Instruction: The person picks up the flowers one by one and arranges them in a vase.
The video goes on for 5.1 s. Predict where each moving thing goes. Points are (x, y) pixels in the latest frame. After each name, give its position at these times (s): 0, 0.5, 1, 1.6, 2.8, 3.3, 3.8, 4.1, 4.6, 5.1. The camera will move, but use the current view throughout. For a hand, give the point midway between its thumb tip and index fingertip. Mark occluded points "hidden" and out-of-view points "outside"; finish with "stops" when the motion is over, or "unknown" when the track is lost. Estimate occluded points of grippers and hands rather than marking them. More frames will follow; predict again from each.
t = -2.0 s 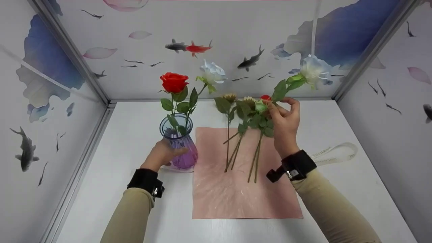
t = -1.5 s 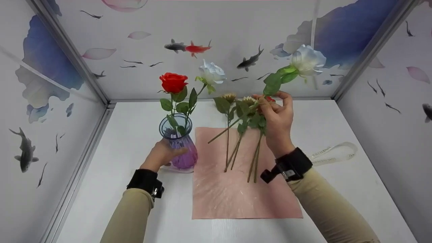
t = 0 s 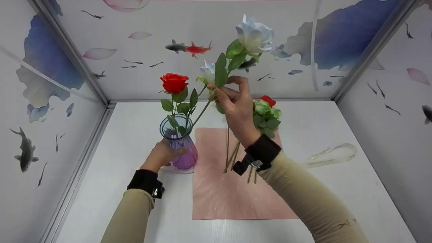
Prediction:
pale blue-white rose: (225, 72) (209, 81) (203, 86) (195, 93) (184, 109) (185, 108) (185, 108) stops
right hand: (223, 87) (211, 98) (204, 105) (197, 111) (186, 125) (187, 127) (188, 121) (188, 120) (203, 122) (234, 129)

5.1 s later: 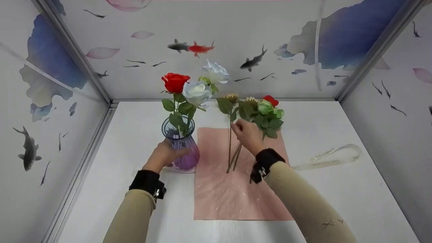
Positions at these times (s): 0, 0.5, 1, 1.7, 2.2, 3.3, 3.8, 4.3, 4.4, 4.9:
right hand: (236, 129) (254, 132) (263, 138) (266, 142) (267, 144) (266, 146) (264, 150) (267, 152) (267, 153) (266, 149)

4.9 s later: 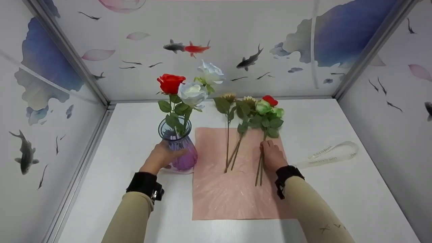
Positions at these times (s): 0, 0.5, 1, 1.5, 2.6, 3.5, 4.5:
red rose: (267, 125) (267, 125) (267, 127) (270, 127) (274, 117) (269, 100) (272, 86)
right hand: (264, 148) (268, 145) (267, 140) (268, 139) (263, 132) (249, 120) (247, 109)

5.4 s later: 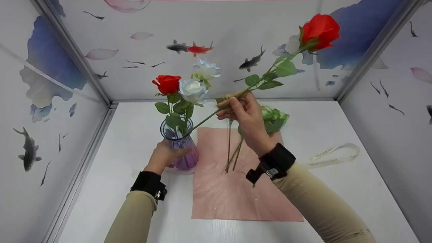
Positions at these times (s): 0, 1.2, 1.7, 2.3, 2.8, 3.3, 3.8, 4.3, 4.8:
red rose: (260, 82) (225, 97) (224, 100) (219, 99) (217, 95) (211, 103) (198, 111) (197, 109) (193, 106)
right hand: (234, 100) (202, 121) (200, 123) (199, 119) (221, 97) (208, 117) (202, 124) (204, 119) (198, 115)

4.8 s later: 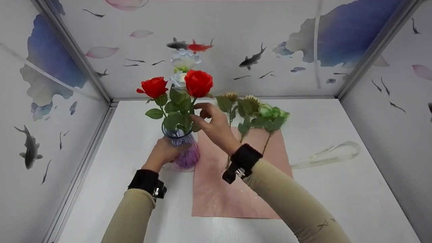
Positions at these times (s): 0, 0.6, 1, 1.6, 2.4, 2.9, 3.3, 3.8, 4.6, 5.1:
right hand: (196, 113) (202, 113) (213, 109) (243, 120) (266, 133) (270, 139) (272, 141) (272, 145) (270, 148) (273, 150)

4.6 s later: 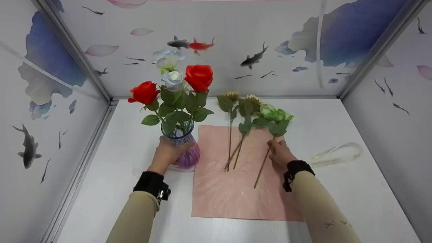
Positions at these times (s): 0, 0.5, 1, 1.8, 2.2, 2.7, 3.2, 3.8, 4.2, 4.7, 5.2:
light green rose: (276, 134) (279, 136) (280, 135) (278, 137) (277, 134) (278, 131) (279, 127) (279, 120) (277, 108) (274, 95) (270, 89)
right hand: (271, 149) (273, 151) (275, 149) (278, 139) (276, 138) (281, 133) (281, 127) (280, 119) (274, 111) (268, 102) (262, 97)

